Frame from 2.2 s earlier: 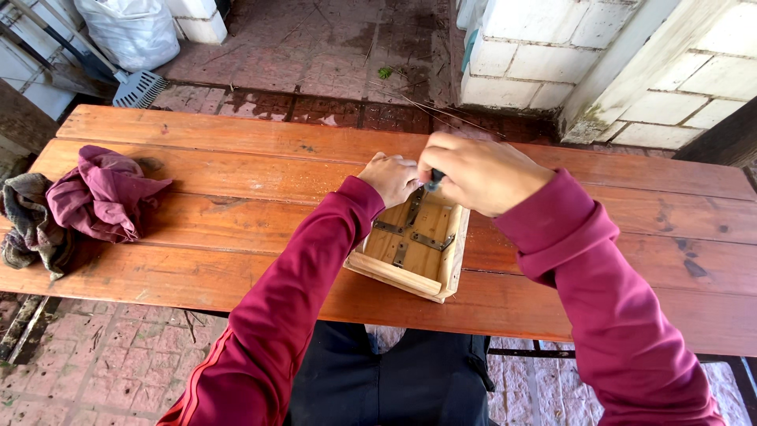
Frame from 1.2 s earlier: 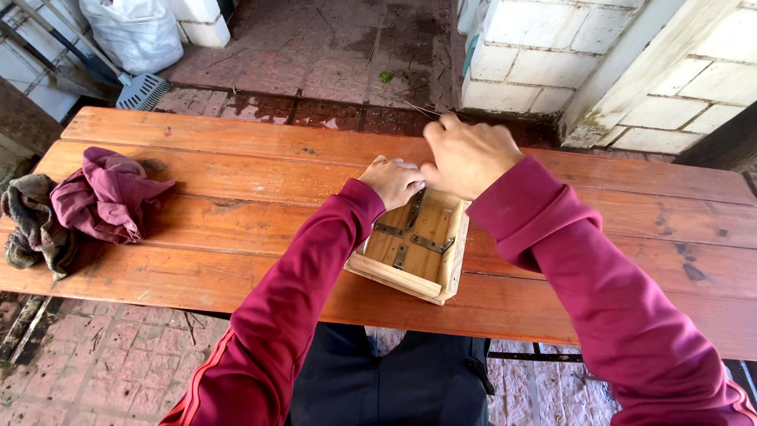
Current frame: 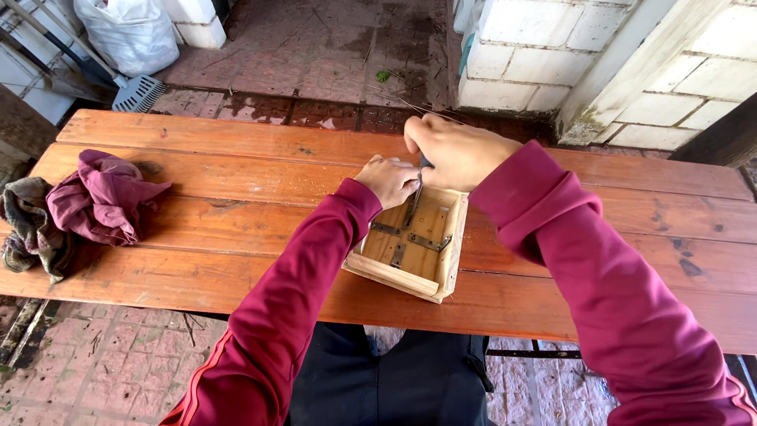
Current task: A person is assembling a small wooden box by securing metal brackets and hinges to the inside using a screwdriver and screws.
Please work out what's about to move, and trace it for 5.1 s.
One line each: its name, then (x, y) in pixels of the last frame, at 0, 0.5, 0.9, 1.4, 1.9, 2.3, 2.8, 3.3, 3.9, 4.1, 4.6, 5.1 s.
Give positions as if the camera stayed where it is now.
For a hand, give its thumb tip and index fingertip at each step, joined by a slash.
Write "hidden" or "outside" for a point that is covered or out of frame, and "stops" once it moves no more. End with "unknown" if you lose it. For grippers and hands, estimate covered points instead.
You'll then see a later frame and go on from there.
small wooden box: (409, 239) (410, 240) (409, 240) (408, 243) (408, 241) (411, 225) (411, 224) (412, 226) (412, 227) (410, 231) stops
green and black screwdriver: (423, 169) (426, 171) (418, 179) (420, 180) (468, 172) (509, 165) (476, 239) (479, 245) (479, 245) hidden hidden hidden
left hand: (417, 183)/(413, 185) (415, 192)/(413, 186) (409, 191)/(411, 181) (410, 190)/(410, 182) (414, 198)/(421, 182) (398, 188)/(405, 175) (399, 189)/(405, 170) (400, 188)/(409, 168) (402, 189)/(411, 169) (402, 186)/(412, 168) (397, 178)/(414, 170) (397, 174)/(416, 168)
right hand: (424, 175)/(420, 153) (425, 180)/(424, 160) (416, 194)/(414, 178) (419, 190)/(415, 175) (437, 171)/(443, 168) (515, 178)/(525, 175) (473, 249)/(488, 243) (528, 191)/(521, 183) (466, 176)/(464, 171) (414, 197)/(413, 196) (424, 207)/(422, 206) (424, 204)/(419, 206)

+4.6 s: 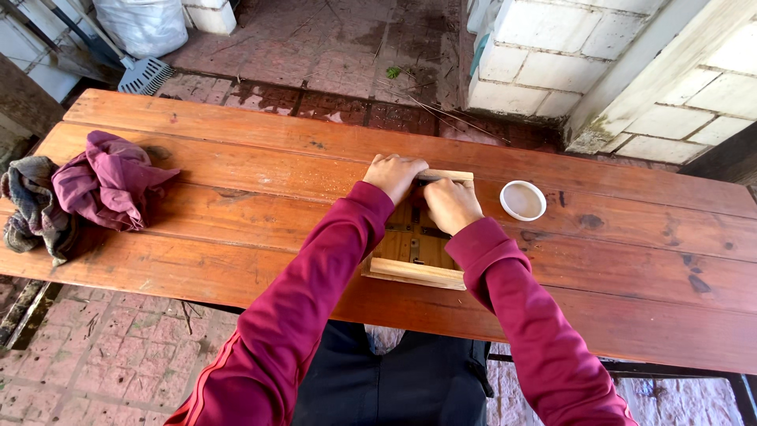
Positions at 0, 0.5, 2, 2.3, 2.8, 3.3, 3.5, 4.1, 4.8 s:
left hand: (408, 176)/(426, 169) (409, 173)/(428, 167) (401, 182)/(409, 168) (406, 183)/(411, 166) stops
right hand: (435, 207)/(433, 206) (435, 204)/(430, 206) (484, 187)/(482, 185) (482, 188)/(480, 185) (444, 176)/(438, 173) (434, 201)/(430, 202) (434, 202)/(429, 203) (439, 194)/(435, 198) (456, 175)/(464, 186)

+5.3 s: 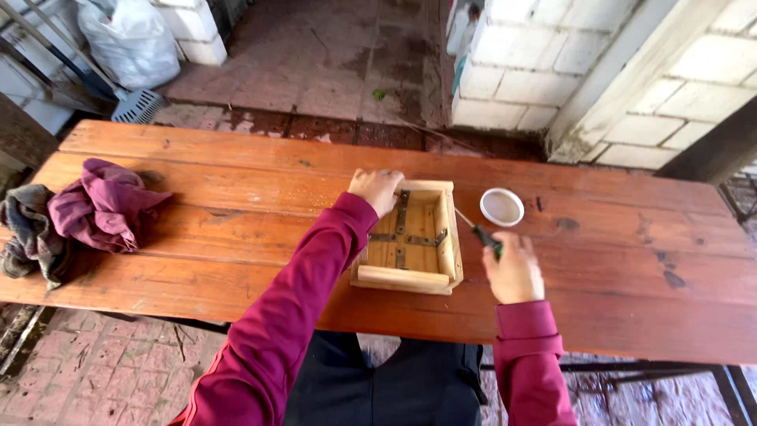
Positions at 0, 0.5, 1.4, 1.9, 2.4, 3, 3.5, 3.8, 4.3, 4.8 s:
green and black screwdriver: (480, 233) (453, 155) (421, 164) (414, 160) (414, 159) (403, 155) (405, 161) stops
left hand: (396, 195)/(402, 177) (420, 189)/(432, 169) (413, 192)/(414, 186) (413, 191)/(413, 185) (407, 192)/(406, 187) (409, 176)/(408, 170) (408, 182)/(410, 176) (412, 186)/(415, 180) (412, 190)/(416, 184) (413, 191)/(415, 189)
right hand: (485, 254)/(496, 240) (477, 152)/(478, 119) (434, 143)/(422, 120) (413, 137)/(432, 133) (410, 136)/(417, 129) (401, 132)/(406, 122) (389, 132)/(411, 131) (398, 130)/(423, 138) (399, 132)/(427, 141) (399, 128)/(430, 141)

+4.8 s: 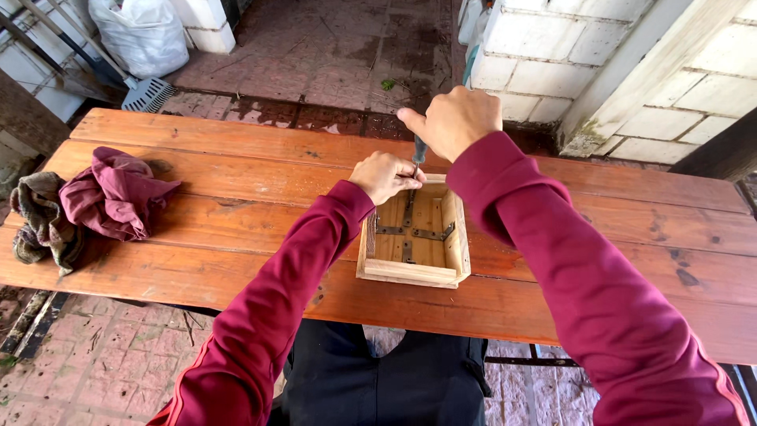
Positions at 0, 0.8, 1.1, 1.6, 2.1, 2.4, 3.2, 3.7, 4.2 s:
green and black screwdriver: (419, 156) (427, 156) (423, 166) (507, 244) (483, 245) (476, 246) stops
left hand: (421, 184)/(423, 182) (421, 189)/(424, 186) (420, 190)/(424, 186) (361, 242)/(352, 214) (383, 276)/(367, 236) (391, 280)/(366, 236) (382, 291)/(346, 256) (335, 351)/(323, 354) (334, 346)/(335, 333)
right hand: (408, 120)/(440, 134) (414, 107)/(458, 135) (413, 134)/(443, 147) (508, 270)/(512, 236) (474, 274)/(491, 248) (471, 270)/(488, 248) (474, 279)/(495, 260) (500, 335)/(505, 319) (485, 355)/(485, 342)

